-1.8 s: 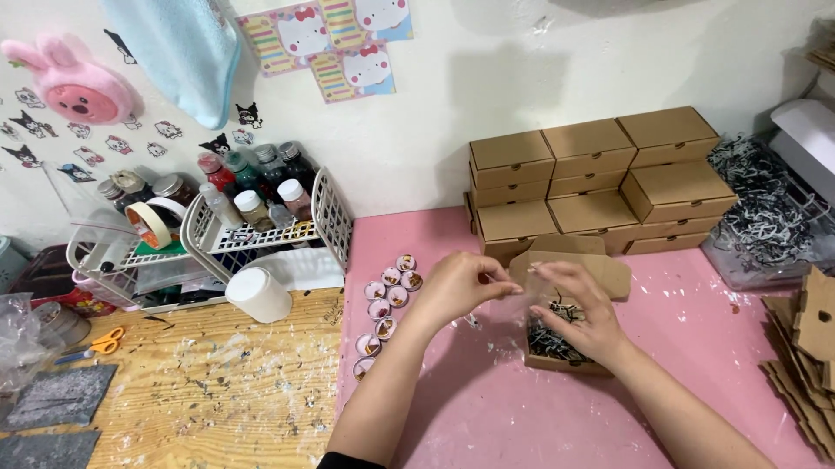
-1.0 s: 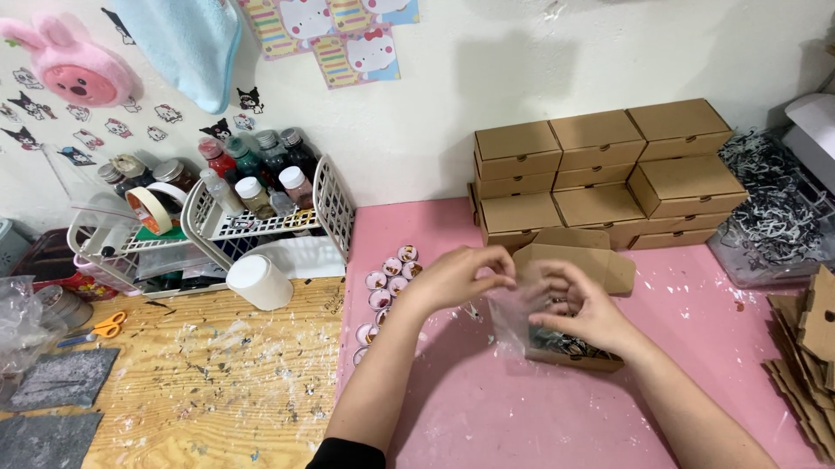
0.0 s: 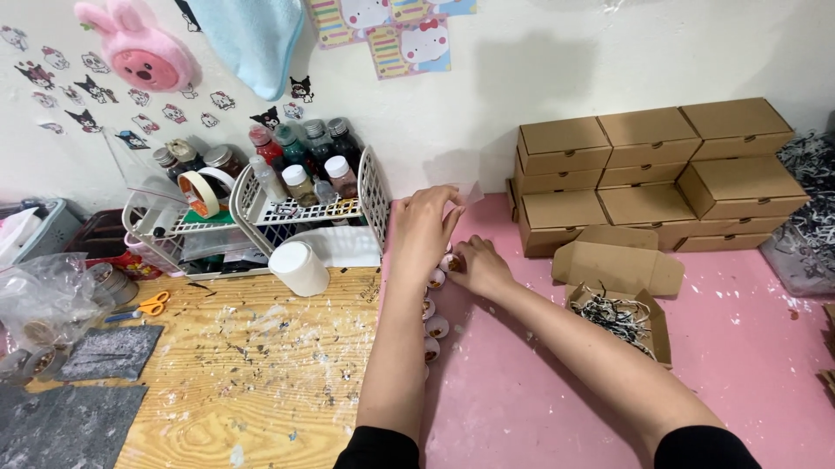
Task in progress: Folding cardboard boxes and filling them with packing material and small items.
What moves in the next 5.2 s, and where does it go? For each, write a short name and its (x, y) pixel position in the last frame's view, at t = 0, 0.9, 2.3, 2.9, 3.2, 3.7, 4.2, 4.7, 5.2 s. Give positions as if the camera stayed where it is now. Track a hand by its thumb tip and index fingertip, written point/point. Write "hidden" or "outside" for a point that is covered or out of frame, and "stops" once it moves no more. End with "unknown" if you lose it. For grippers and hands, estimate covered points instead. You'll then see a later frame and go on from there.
brown cardboard box: (620, 306) (620, 306) (620, 306) (620, 306) (620, 306) (620, 306) (620, 317) (621, 311) (630, 329)
clear plastic bag: (467, 208) (652, 336) (720, 304) (763, 292) (761, 309) (719, 330) (717, 312) stops
pink tealight candle: (453, 263) (601, 267) (634, 304) (713, 299) (736, 318) (717, 337) (750, 314) stops
left hand: (463, 210)/(458, 201) (541, 301)/(542, 297) (578, 269)/(578, 264) (596, 283)/(580, 265) (601, 306)/(588, 268) (582, 317)/(586, 309) (592, 377)/(560, 290) (591, 369)/(571, 294) (599, 366)/(564, 288)
right hand: (452, 278)/(459, 250) (604, 282)/(592, 251) (606, 307)/(593, 287) (657, 288)/(653, 267) (660, 313)/(656, 293) (637, 328)/(634, 314) (653, 324)/(651, 312) (662, 320)/(655, 310) (653, 329)/(684, 294)

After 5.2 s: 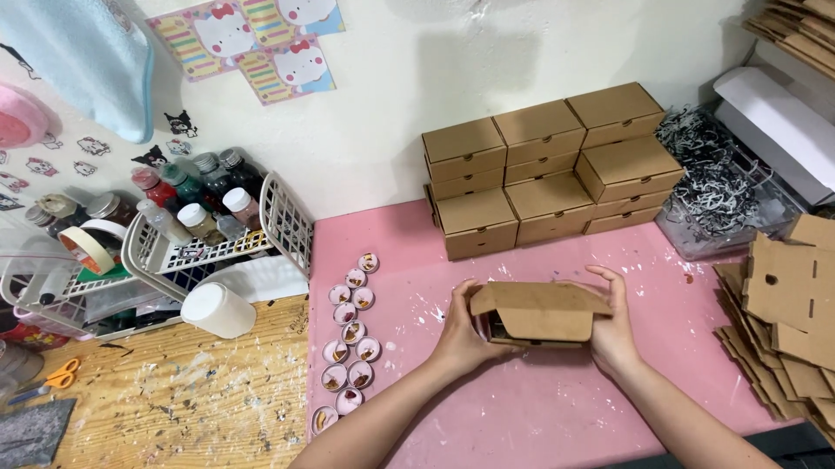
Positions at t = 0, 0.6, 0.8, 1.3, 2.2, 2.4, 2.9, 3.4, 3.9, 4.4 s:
brown cardboard box: (539, 314) (518, 298) (515, 295) (517, 298) (516, 299) (517, 300) (521, 292) (542, 199) (549, 180) (545, 178)
brown cardboard box: (796, 292) (796, 292) (796, 292) (796, 292) (796, 292) (796, 292) (796, 292) (796, 292) (796, 292) outside
left hand: (520, 354)/(480, 284) (505, 330)/(470, 269) (508, 332)/(466, 269) (508, 330)/(469, 276) (495, 312)/(479, 287) (504, 318)/(478, 283) (510, 340)/(478, 273) (537, 249)/(495, 182) (540, 206)/(525, 176) (617, 254)/(609, 214)
right hand: (565, 307)/(587, 269) (556, 314)/(558, 276) (544, 320)/(548, 278) (560, 300)/(554, 283) (542, 320)/(538, 297) (534, 339)/(536, 297) (546, 323)/(542, 289) (649, 188)/(640, 159) (625, 203)/(610, 171) (723, 219)/(767, 235)

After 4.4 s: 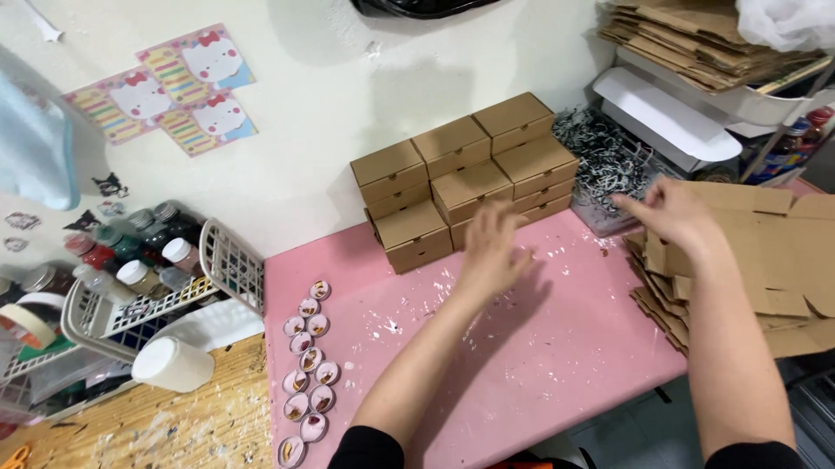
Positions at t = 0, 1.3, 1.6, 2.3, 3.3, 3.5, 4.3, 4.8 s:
brown cardboard box: (757, 254) (476, 265) (457, 298) (466, 318) (459, 305) (458, 305) stops
left hand: (530, 249)/(516, 214) (464, 330)/(420, 261) (440, 354)/(406, 294) (455, 370)/(424, 302) (444, 364)/(421, 309) (446, 359)/(431, 315) (454, 375)/(446, 361) (465, 383)/(471, 354)
right hand: (613, 205)/(651, 212) (516, 346)/(497, 326) (481, 378)/(469, 367) (473, 369)/(454, 294) (483, 312)/(461, 302) (485, 313)/(464, 291) (482, 364)/(487, 355) (502, 320)/(485, 303)

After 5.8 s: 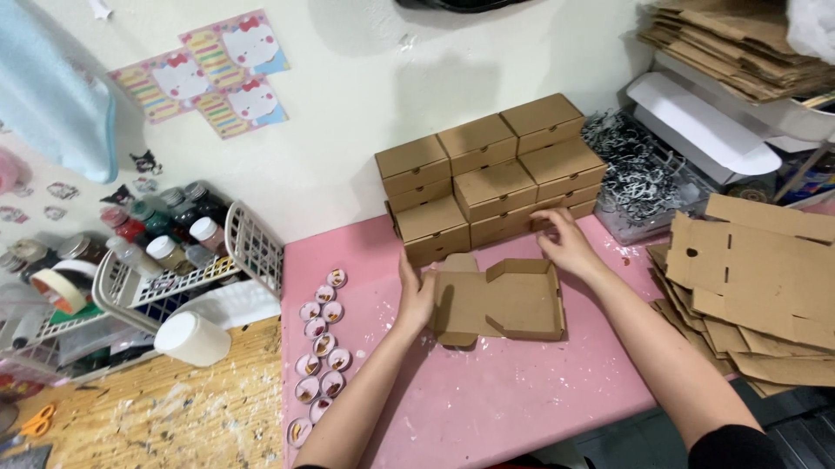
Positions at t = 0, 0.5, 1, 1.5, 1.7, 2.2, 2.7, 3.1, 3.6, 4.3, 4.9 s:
clump of black and white shredded paper: hidden hidden (654, 170) (653, 176) (653, 166) (577, 161) (533, 220) (539, 246) (547, 265) (536, 298) (546, 298)
left hand: (433, 271)/(403, 244) (560, 251)/(550, 212) (642, 195)/(643, 148) (643, 206)/(650, 154) (633, 181)/(638, 165) (562, 173)/(571, 154) (528, 230)/(537, 212) (530, 257)/(542, 235) (542, 281)/(540, 260) (494, 288)/(493, 283) (529, 312)/(532, 301)
right hand: (537, 237)/(531, 213) (636, 207)/(654, 186) (666, 168)/(670, 155) (644, 191)/(648, 177) (647, 183)/(661, 140) (661, 192)/(638, 175) (567, 230)/(556, 219) (569, 222)/(552, 184) (556, 260)/(546, 249) (545, 276)/(546, 252) (580, 234)/(577, 228)

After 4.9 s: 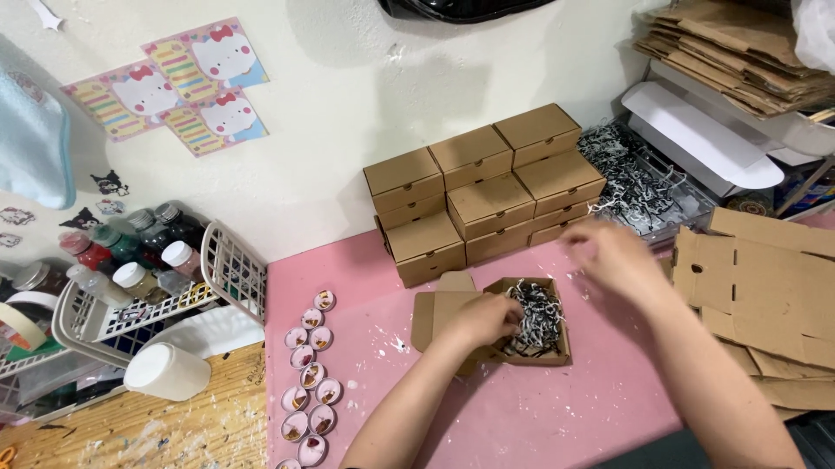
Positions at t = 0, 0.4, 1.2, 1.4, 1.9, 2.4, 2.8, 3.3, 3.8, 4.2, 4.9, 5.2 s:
clump of black and white shredded paper: (532, 318) (530, 313) (527, 313) (530, 314) (529, 311) (530, 311) (530, 311) (503, 328) stops
clear plastic bag: hidden hidden hidden hidden (624, 201) (637, 202) (645, 196) (516, 278) (489, 305) (473, 319) stops
left hand: (515, 332)/(519, 320) (507, 332)/(511, 317) (514, 333)/(509, 315) (518, 333)/(509, 316) (518, 329)/(507, 310) (518, 331)/(507, 305) (512, 325)/(498, 306) (495, 278)/(496, 252) (470, 292)/(470, 268) (462, 286)/(456, 276) (461, 285)/(459, 278) (462, 293)/(462, 283)
right hand: (568, 250)/(564, 242) (613, 208)/(619, 203) (589, 218)/(590, 193) (600, 203)/(607, 189) (607, 179)/(615, 166) (644, 181)/(646, 177) (659, 166)/(663, 160) (518, 257)/(522, 242) (492, 281)/(489, 261) (485, 290)/(476, 275) (485, 300)/(482, 293) (486, 300)/(484, 295)

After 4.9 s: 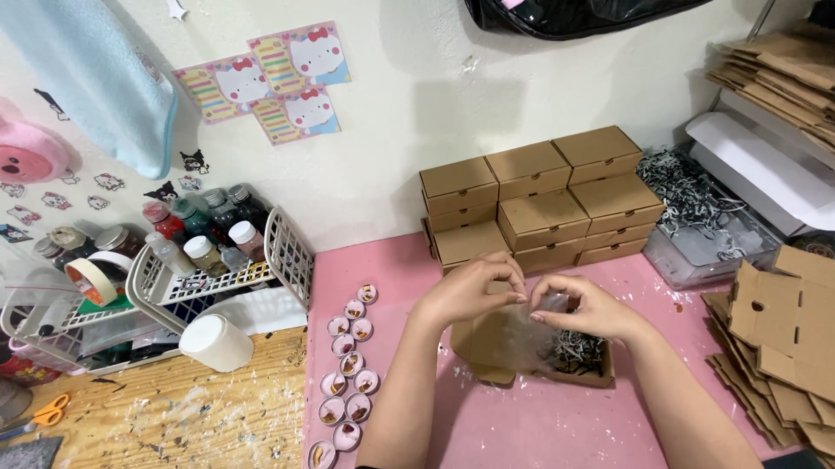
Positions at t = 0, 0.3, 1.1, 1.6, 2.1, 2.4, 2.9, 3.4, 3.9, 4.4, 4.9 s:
brown cardboard box: (535, 348) (535, 348) (535, 348) (535, 348) (535, 348) (535, 348) (535, 348) (535, 348) (535, 348) (535, 348) (511, 350)
clump of black and white shredded paper: (577, 349) (577, 349) (577, 349) (577, 349) (577, 349) (577, 349) (577, 349) (577, 349) (577, 349) (577, 349) (557, 351)
clear plastic bag: (526, 337) (524, 339) (491, 287) (386, 261) (389, 253) (426, 269) (524, 349) (519, 355) (515, 338) (596, 297) (601, 296)
pink tealight candle: (367, 293) (367, 293) (367, 293) (367, 293) (398, 296) (475, 294) (540, 274) (532, 311) (520, 335) (591, 303) (598, 301)
left hand: (518, 301)/(516, 294) (520, 308)/(520, 299) (466, 270)/(461, 270) (366, 235)/(356, 235) (364, 240)/(355, 237) (404, 260)/(399, 258) (513, 332)/(506, 325) (519, 335)/(513, 326) (519, 317)/(514, 308) (537, 320)/(522, 303) (556, 405)/(554, 395)
right hand: (536, 319)/(533, 311) (538, 318)/(535, 314) (525, 326)/(518, 326) (402, 325)/(387, 287) (395, 312)/(394, 292) (477, 316)/(467, 287) (547, 293)/(534, 253) (552, 323)/(531, 292) (538, 328)/(520, 290) (621, 294)/(614, 276) (632, 289)/(632, 273)

